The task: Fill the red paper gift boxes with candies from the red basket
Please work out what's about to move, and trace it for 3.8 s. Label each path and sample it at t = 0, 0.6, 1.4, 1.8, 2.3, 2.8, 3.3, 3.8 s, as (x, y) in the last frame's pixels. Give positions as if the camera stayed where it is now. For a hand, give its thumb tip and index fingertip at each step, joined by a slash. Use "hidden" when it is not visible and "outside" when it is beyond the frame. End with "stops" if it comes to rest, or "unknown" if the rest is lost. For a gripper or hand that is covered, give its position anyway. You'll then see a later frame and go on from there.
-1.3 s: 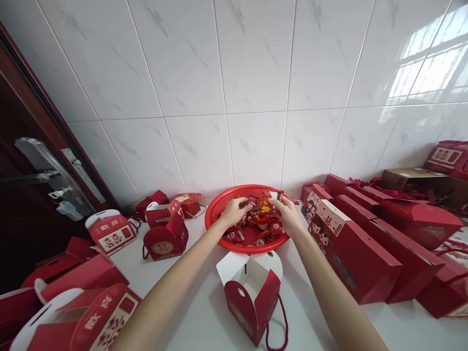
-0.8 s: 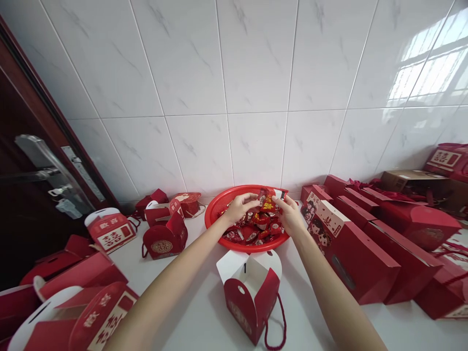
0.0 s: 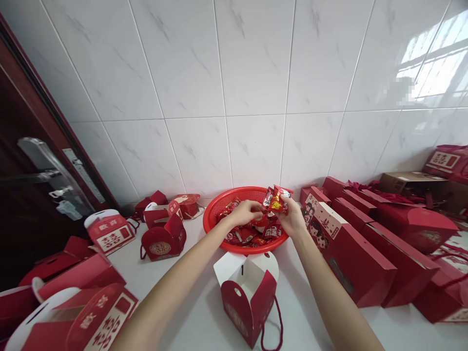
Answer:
small red gift box with cord handle: (247, 296) (247, 296) (252, 308) stops
handful of red and yellow wrapped candies: (275, 200) (267, 223) (252, 269) (251, 262) (259, 285) (249, 266) (245, 295) (250, 302)
left hand: (261, 216)/(266, 214) (238, 232)/(237, 221) (235, 309)/(234, 275) (235, 323)/(234, 289) (235, 327)/(228, 295) (235, 332)/(236, 287) (232, 331)/(232, 296) (231, 335)/(232, 293)
right hand: (278, 195)/(279, 194) (262, 218)/(263, 210) (243, 262)/(252, 259) (243, 256)/(253, 252) (255, 284)/(259, 280) (244, 248)/(253, 254) (251, 279)/(244, 274) (257, 278)/(244, 274)

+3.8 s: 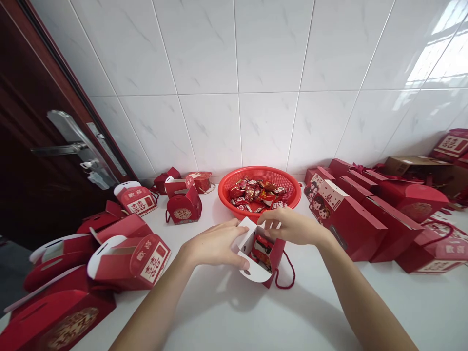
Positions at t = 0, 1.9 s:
left hand: (249, 266)/(247, 244) (255, 256)/(246, 251)
right hand: (268, 232)/(257, 230) (267, 236)/(266, 231)

